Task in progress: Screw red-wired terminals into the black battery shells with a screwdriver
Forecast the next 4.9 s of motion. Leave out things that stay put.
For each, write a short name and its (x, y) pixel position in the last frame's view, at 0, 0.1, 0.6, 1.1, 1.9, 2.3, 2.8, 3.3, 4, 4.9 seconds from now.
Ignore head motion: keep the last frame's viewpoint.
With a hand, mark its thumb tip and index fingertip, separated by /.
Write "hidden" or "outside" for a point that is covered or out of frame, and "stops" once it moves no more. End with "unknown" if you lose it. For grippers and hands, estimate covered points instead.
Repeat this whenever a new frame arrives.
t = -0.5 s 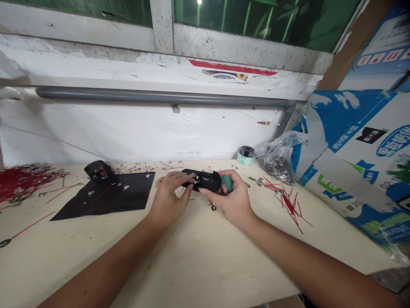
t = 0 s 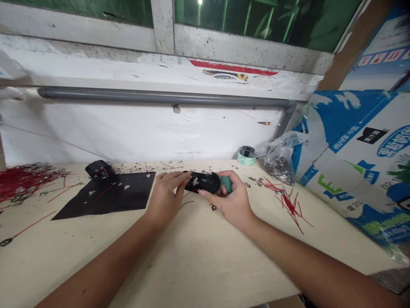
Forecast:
black battery shell with wires: (201, 182) (201, 182) (201, 183) (199, 184) (197, 187) (197, 188) (197, 188) (197, 188) (198, 189) (200, 193)
green-handled screwdriver: (226, 183) (226, 183) (225, 184) (224, 184) (222, 187) (221, 189) (221, 189) (221, 189) (220, 191) (218, 187)
left hand: (186, 180)/(193, 173) (186, 182)/(195, 180) (192, 185)/(198, 185) (187, 180)/(190, 176) (190, 183)/(192, 182) (190, 184)/(193, 184) (191, 185)/(194, 184) (191, 182)/(191, 186) (191, 186)/(192, 190) (193, 181)/(193, 187)
right hand: (202, 192)/(216, 177) (201, 192)/(216, 178) (201, 193)/(215, 178) (200, 193)/(215, 179) (197, 201)/(209, 182) (196, 202)/(207, 184) (196, 201)/(209, 184) (196, 202)/(207, 184) (196, 203)/(206, 185) (215, 177)/(211, 181)

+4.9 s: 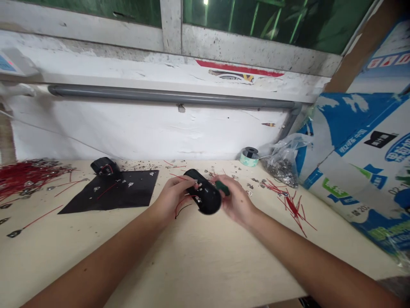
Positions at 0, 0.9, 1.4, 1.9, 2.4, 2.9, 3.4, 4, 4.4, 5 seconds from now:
black battery shell with wires: (204, 192) (209, 194) (210, 194) (209, 199) (208, 200) (209, 191) (204, 190) (204, 196) (205, 199) (203, 200)
green-handled screwdriver: (222, 187) hidden hidden hidden hidden hidden (225, 179) (215, 191) (215, 196) (214, 197)
left hand: (196, 180)/(196, 186) (191, 175)/(194, 186) (198, 184)/(201, 181) (202, 189)/(206, 188) (203, 189)/(206, 190) (201, 181)/(194, 167) (204, 182)/(201, 178) (206, 185)/(200, 179) (206, 187)/(202, 182) (206, 190)/(202, 183)
right hand: (219, 177)/(214, 181) (213, 178)/(207, 184) (213, 179)/(208, 187) (211, 182)/(210, 192) (209, 182)/(212, 197) (214, 177)/(212, 187) (219, 176)/(219, 175) (208, 186)/(211, 183) (207, 188)/(215, 190) (206, 191)/(216, 192)

